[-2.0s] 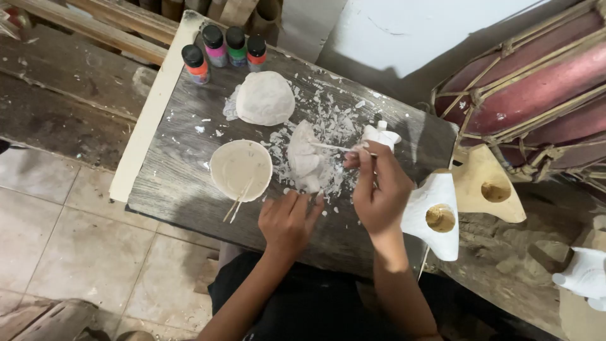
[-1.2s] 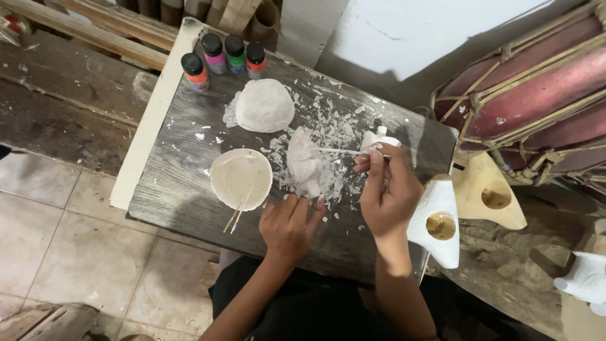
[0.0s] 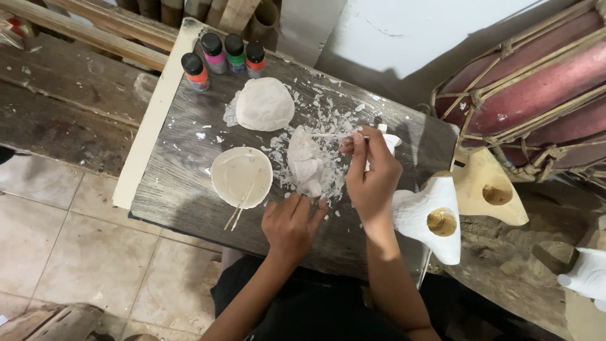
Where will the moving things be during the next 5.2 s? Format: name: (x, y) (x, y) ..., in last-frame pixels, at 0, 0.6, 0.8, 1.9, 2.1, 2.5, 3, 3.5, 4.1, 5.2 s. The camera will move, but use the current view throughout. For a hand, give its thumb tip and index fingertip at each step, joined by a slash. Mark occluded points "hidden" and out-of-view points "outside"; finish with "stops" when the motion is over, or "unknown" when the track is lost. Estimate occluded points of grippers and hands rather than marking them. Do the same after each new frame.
thin paintbrush: (341, 135) (442, 189) (469, 207) (471, 250) (466, 248) (439, 234) (420, 239) (411, 249) (390, 246) (378, 240)
white carved puppet head with neck peg: (304, 159) (320, 157) (322, 151) (339, 118) (350, 112) (347, 118) (343, 126) (338, 134) stops
left hand: (323, 198)/(310, 207) (331, 189)/(324, 198) (329, 181)/(330, 186) (325, 92)/(342, 101) (343, 81)/(359, 79) (340, 116)/(352, 137) (344, 137)/(350, 147) (339, 162)/(347, 179) (341, 160)/(333, 162) (326, 206)/(323, 195)
right hand: (361, 136)/(349, 135) (488, 210)/(471, 202) (515, 232)/(496, 219) (514, 279)/(495, 267) (509, 278)/(490, 267) (478, 258)/(462, 249) (455, 259)/(439, 250) (441, 263)/(432, 255) (416, 257)/(404, 251) (399, 252)/(388, 246)

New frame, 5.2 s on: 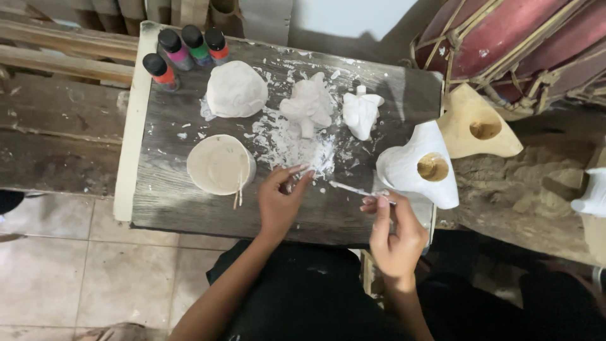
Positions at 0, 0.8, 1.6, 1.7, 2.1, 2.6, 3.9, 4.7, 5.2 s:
thin paintbrush: (363, 193) (347, 197) (346, 185) (348, 183) (353, 181) (355, 180) (464, 216) (467, 210) (469, 204)
left hand: (310, 174)/(307, 165) (305, 201)/(295, 197) (297, 189)/(296, 184) (303, 187)/(301, 182) (313, 183)/(303, 176) (298, 163)/(304, 168) (353, 174)/(352, 175) (401, 127)/(406, 96) (408, 137)/(410, 99)
right hand: (385, 200)/(375, 198) (372, 210)/(360, 208) (374, 196)/(362, 195) (375, 193)/(363, 191) (380, 187)/(367, 186) (379, 185)/(366, 184) (509, 252)/(497, 244) (518, 241)/(500, 235) (524, 239)/(504, 230)

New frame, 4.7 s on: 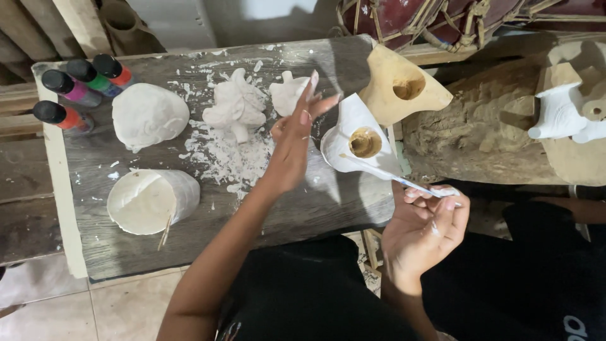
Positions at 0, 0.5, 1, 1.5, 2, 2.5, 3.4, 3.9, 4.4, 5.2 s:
thin paintbrush: (400, 180) (397, 175) (386, 177) (340, 170) (320, 141) (328, 147) (342, 157) (331, 171) (322, 194) (324, 173)
white-painted wooden puppet torso: (358, 142) (357, 142) (336, 160) (284, 174) (279, 162) (282, 155) (293, 153) (288, 156) (281, 167) (270, 164)
left hand: (302, 114)/(310, 76) (305, 126)/(312, 79) (262, 184)/(246, 130) (204, 234)/(176, 181) (207, 216)/(177, 174) (211, 199)/(172, 165) (272, 188)/(217, 149) (272, 195)/(222, 161) (268, 214)/(205, 188) (260, 205)/(212, 181)
right hand: (452, 200)/(436, 197) (454, 199)/(437, 193) (445, 201)/(431, 190) (389, 179)/(377, 172) (383, 153)/(372, 147) (390, 162)/(379, 157) (369, 164)/(362, 158) (358, 169)/(352, 168) (345, 186)/(337, 188) (345, 177)/(340, 175)

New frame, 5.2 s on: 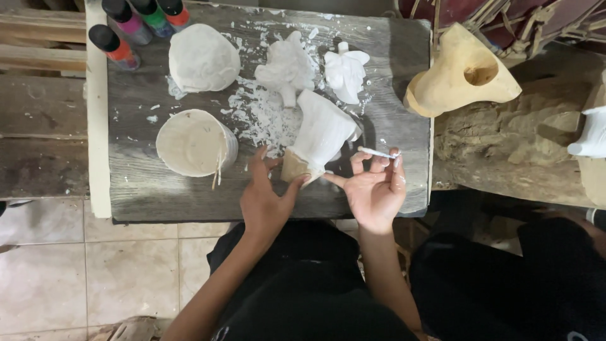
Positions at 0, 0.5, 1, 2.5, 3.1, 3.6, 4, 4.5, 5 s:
thin paintbrush: (378, 153) (383, 149) (390, 140) (367, 148) (393, 135) (365, 124) (339, 134) (321, 139) (329, 125)
left hand: (306, 176)/(262, 143) (304, 177)/(263, 144) (307, 187)/(263, 152) (302, 176)/(271, 143) (294, 184)/(266, 146) (293, 219)/(297, 197) (231, 199)/(231, 193) (181, 145)/(167, 144) (178, 103)/(191, 93)
right hand: (399, 161)/(396, 157) (430, 152)/(417, 148) (426, 135)/(407, 138) (392, 143)/(379, 150) (429, 138)/(410, 140) (410, 146)/(401, 144) (372, 155)/(368, 150) (355, 157)/(347, 152) (363, 146)/(349, 145)

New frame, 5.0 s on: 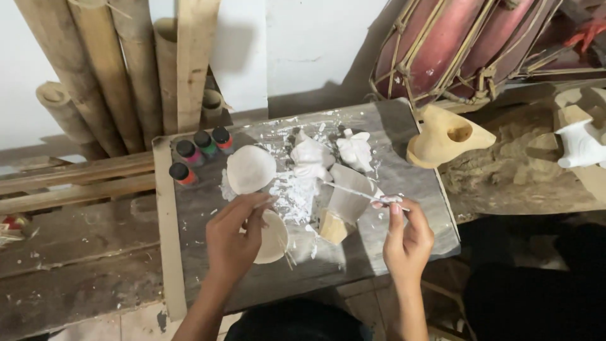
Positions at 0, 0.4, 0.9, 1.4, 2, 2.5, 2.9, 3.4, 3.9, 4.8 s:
thin paintbrush: (367, 196) (374, 183) (380, 168) (387, 165) (397, 168) (399, 171) (397, 163) (404, 160) (398, 163) hidden
left hand: (261, 206)/(270, 198) (295, 200)/(291, 194) (291, 191)/(299, 181) (294, 190)/(296, 180) (315, 191)/(302, 206) (304, 177)/(306, 177) (317, 180)/(304, 191) (310, 168)/(312, 161) (307, 165)/(306, 164) (235, 184)/(229, 188)
right hand: (398, 206)/(387, 207) (402, 191)/(393, 189) (407, 171)/(391, 174) (414, 168)/(400, 172) (418, 170)/(407, 174) (425, 173)/(411, 173) (428, 165)/(415, 165) (429, 161)/(417, 162) (424, 162)/(410, 164) (260, 228)/(262, 231)

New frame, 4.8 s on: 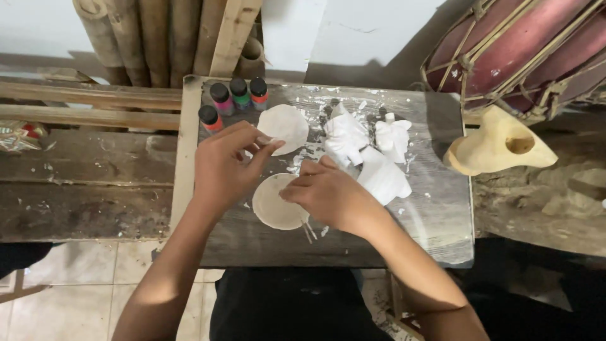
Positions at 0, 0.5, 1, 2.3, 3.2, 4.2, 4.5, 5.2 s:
thin paintbrush: hidden hidden (334, 189) (431, 193) (437, 191) (439, 190) (448, 185) (420, 174)
left hand: (277, 144)/(270, 147) (269, 157)/(268, 162) (274, 165)/(277, 161) (336, 176)/(340, 172) (340, 177)/(343, 174) (344, 173)/(343, 171) (347, 171)/(344, 169) (331, 171)/(326, 171)
right hand: (290, 196)/(291, 200) (285, 207)/(283, 211) (361, 194)/(355, 185) (465, 195)/(455, 197) (465, 191)/(454, 194) (469, 191)/(461, 192) (481, 186)/(472, 190) (445, 169)/(437, 174)

